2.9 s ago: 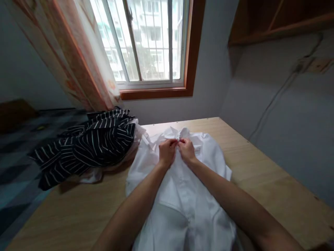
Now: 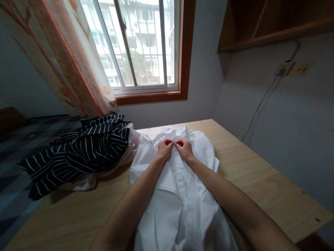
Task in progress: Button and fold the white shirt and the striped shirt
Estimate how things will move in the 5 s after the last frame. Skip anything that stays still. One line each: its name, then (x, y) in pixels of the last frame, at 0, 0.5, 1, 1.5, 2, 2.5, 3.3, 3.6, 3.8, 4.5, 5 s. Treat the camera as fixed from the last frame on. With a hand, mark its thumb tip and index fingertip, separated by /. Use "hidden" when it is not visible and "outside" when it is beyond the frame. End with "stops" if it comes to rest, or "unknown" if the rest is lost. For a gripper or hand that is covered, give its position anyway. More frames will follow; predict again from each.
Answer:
white button-up shirt: (178, 182) (179, 181) (179, 181) (179, 180) (178, 180) (179, 181) (182, 179) (182, 183) (182, 185) (193, 182) (184, 181)
left hand: (173, 142)/(174, 143) (173, 146)/(174, 145) (173, 145)/(174, 146) (174, 144)/(175, 143) (175, 146)/(175, 146) (170, 142)/(170, 143) (175, 168)/(168, 170) (150, 170)/(144, 171) (159, 163)/(158, 167) (174, 151)/(173, 154) (172, 152)/(174, 154)
right hand: (175, 143)/(175, 144) (175, 145)/(175, 146) (176, 145)/(175, 146) (176, 144)/(175, 145) (175, 145)/(175, 147) (180, 140)/(181, 142) (180, 134)/(180, 135) (178, 149)/(179, 148) (186, 174)/(192, 177) (225, 163)/(226, 165) (178, 157)/(177, 159)

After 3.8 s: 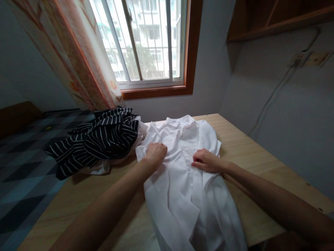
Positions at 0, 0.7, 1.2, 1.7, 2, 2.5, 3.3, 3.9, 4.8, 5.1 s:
white button-up shirt: (187, 173) (197, 171) (189, 170) (188, 170) (188, 169) (187, 167) (186, 164) stops
left hand: (165, 153)/(164, 157) (179, 143)/(178, 146) (177, 144)/(179, 145) (179, 144)/(181, 147) (177, 151)/(178, 152) (175, 140)/(173, 144) (180, 139)/(181, 141) (181, 139)/(182, 140) (182, 142)/(180, 141) (175, 142)/(175, 142)
right hand: (191, 164)/(197, 166) (229, 155)/(230, 156) (183, 148)/(182, 150) (185, 147)/(184, 149) (183, 150)/(183, 150) (182, 146)/(182, 147) (183, 140)/(183, 141) (183, 139)/(183, 141) (184, 140)/(183, 142) (191, 135)/(190, 137)

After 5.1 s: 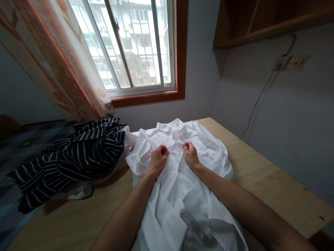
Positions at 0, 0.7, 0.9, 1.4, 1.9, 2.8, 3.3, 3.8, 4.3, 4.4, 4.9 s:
white button-up shirt: (180, 176) (183, 182) (184, 183) (183, 181) (184, 182) (183, 180) stops
left hand: (167, 152)/(168, 153) (179, 173)/(179, 175) (181, 171)/(178, 175) (182, 173)/(173, 176) (185, 175)/(173, 176) (183, 173)/(181, 178) (179, 172)/(180, 171) (180, 174)/(180, 175) (178, 170)/(176, 171) (168, 161)/(165, 161) (166, 159)/(165, 157)
right hand: (184, 144)/(183, 146) (178, 150)/(180, 149) (181, 165)/(180, 166) (183, 171)/(182, 173) (181, 174)/(181, 176) (184, 173)/(184, 176) (182, 171)/(182, 174) (183, 172)/(182, 175) (186, 164)/(188, 169) (198, 155)/(198, 159) (202, 150)/(205, 147)

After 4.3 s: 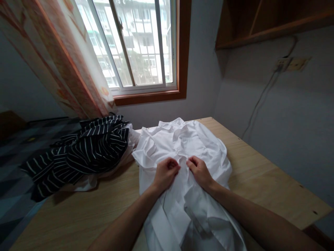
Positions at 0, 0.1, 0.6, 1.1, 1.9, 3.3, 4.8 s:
left hand: (180, 166)/(177, 167) (169, 158)/(167, 158) (168, 155)/(166, 153) (179, 204)/(172, 205) (169, 178)/(164, 181) (185, 160)/(184, 159) (191, 161)/(185, 164)
right hand: (187, 160)/(188, 165) (199, 152)/(199, 156) (202, 148)/(206, 145) (211, 179)/(208, 170) (202, 164)/(202, 160) (192, 156)/(191, 158) (188, 160)/(189, 161)

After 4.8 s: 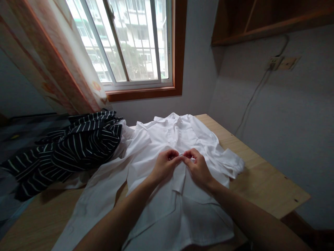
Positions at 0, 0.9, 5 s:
white button-up shirt: (178, 169) (178, 169) (83, 147)
left hand: (184, 157)/(179, 160) (179, 159)/(180, 160) (139, 188)/(146, 181)
right hand: (182, 156)/(183, 157) (181, 158)/(180, 159) (183, 164)/(180, 159)

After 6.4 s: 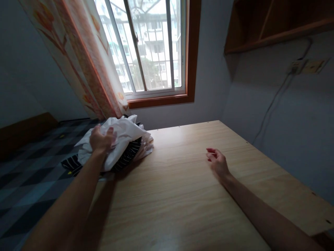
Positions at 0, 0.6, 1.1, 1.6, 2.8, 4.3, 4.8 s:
white button-up shirt: (116, 138) (109, 141) (109, 141) (109, 141) (109, 126) (190, 169) (200, 180)
left hand: (113, 126)/(100, 125) (173, 188)/(168, 151) (176, 205)/(178, 171) (176, 204)/(178, 172) (94, 109)/(97, 120) (167, 168)/(170, 157) (177, 176)/(184, 161)
right hand: (208, 152)/(208, 150) (216, 191)/(206, 148) (204, 200)/(192, 167) (203, 200)/(191, 168) (206, 167)/(208, 173) (257, 149)/(260, 144) (207, 182)/(199, 165)

